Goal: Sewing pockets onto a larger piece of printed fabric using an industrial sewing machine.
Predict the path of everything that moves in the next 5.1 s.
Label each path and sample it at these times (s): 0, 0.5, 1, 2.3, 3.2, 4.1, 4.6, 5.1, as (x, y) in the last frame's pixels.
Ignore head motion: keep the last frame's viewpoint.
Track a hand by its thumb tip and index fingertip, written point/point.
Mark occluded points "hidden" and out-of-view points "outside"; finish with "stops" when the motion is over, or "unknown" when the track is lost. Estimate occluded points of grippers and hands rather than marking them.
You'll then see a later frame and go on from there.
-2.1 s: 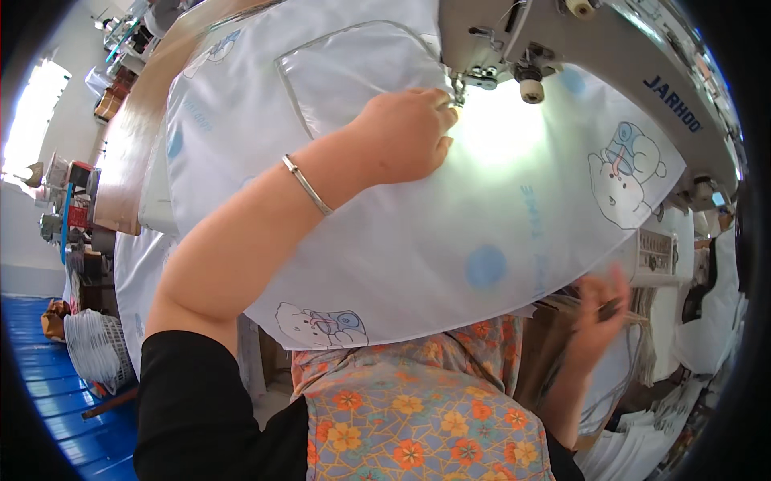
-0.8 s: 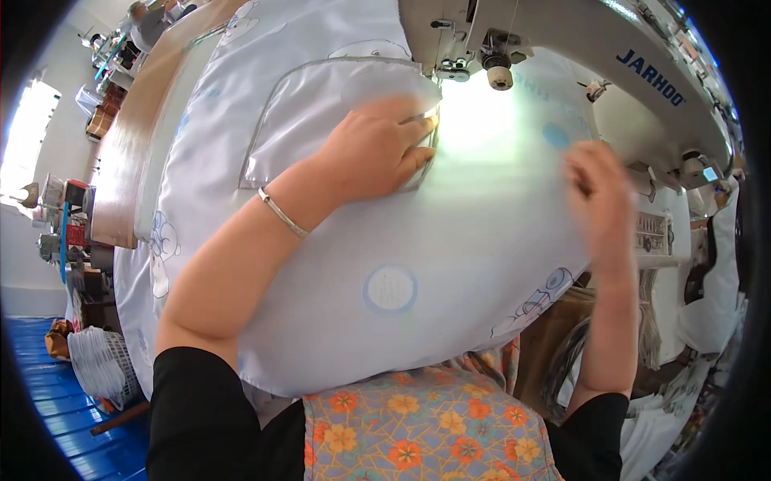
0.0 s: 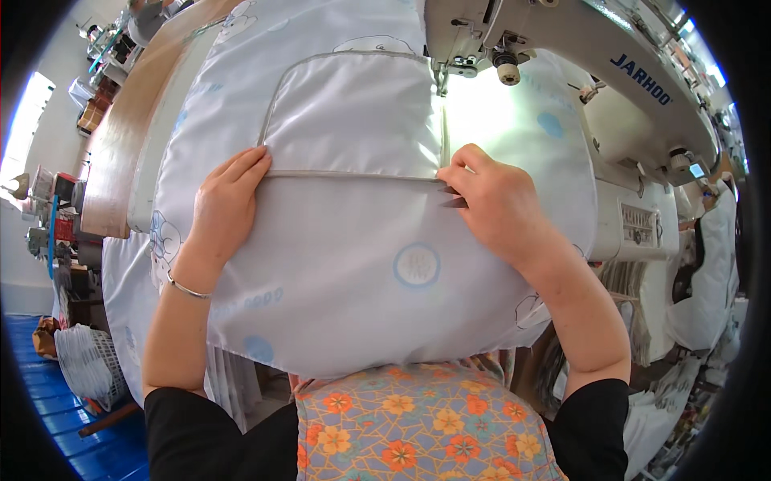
white printed fabric panel: (367, 198) (369, 166) (370, 134) (299, 125) (320, 62) hidden hidden hidden
white pocket with grey trim: (355, 118) (357, 86) (360, 56) (346, 50) outside hidden hidden hidden
small dark thread snips: (455, 198) (458, 155) (460, 125) (293, 97) (540, 228) (564, 214) (487, 234) (385, 257)
white printed fabric panel: (125, 301) (125, 301) (125, 301) (125, 301) (125, 301) (151, 328) (146, 266) (240, 179)
left hand: (247, 183)/(268, 157) (260, 146)/(278, 127) (271, 106)/(289, 93) (264, 105)/(265, 104) (368, 156)/(371, 146) (188, 295)/(178, 290) (172, 109)/(182, 103) (401, 114)/(407, 95)
right hand: (462, 200)/(448, 179) (466, 157)/(450, 137) (468, 126)/(452, 109) (292, 104)/(301, 95) (525, 231)/(532, 212) (557, 209)/(558, 187) (502, 214)/(492, 194) (395, 253)/(368, 227)

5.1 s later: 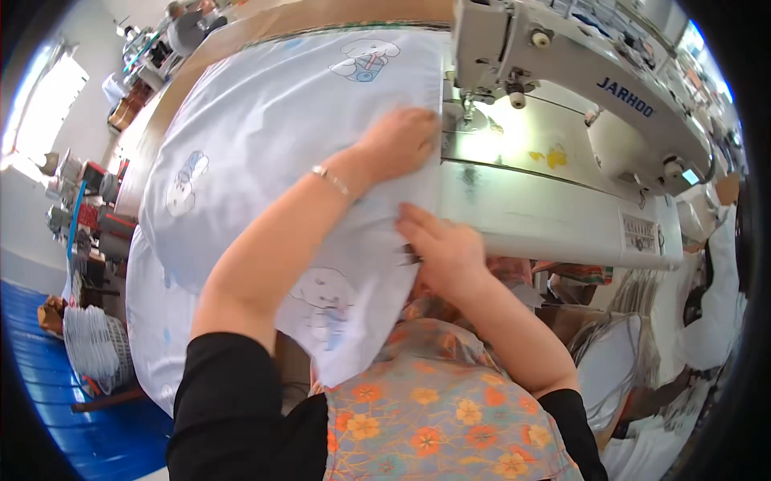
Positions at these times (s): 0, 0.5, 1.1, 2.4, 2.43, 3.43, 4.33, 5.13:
small dark thread snips: (412, 254) (573, 269) hidden (528, 360) (528, 358) (497, 264) (502, 215) hidden
white printed fabric panel: (301, 168) (387, 184) (379, 170) (464, 221) (439, 209) (396, 186) stops
white pocket with grey trim: hidden hidden hidden (615, 362) (615, 362) (410, 247) (368, 244) (370, 161)
left hand: (429, 134)/(435, 118) (349, 145)/(353, 126) (215, 151)/(204, 144) (354, 214)/(369, 174) (354, 216)/(369, 176) (344, 214)/(339, 164) (451, 192)/(456, 188) (455, 151)/(460, 136)
right hand: (421, 252)/(399, 226) (555, 261)/(555, 247) (578, 280)/(579, 266) (523, 363)/(522, 353) (526, 363)/(526, 353) (491, 265)/(483, 243) (475, 198)/(471, 189) (471, 126)/(473, 124)

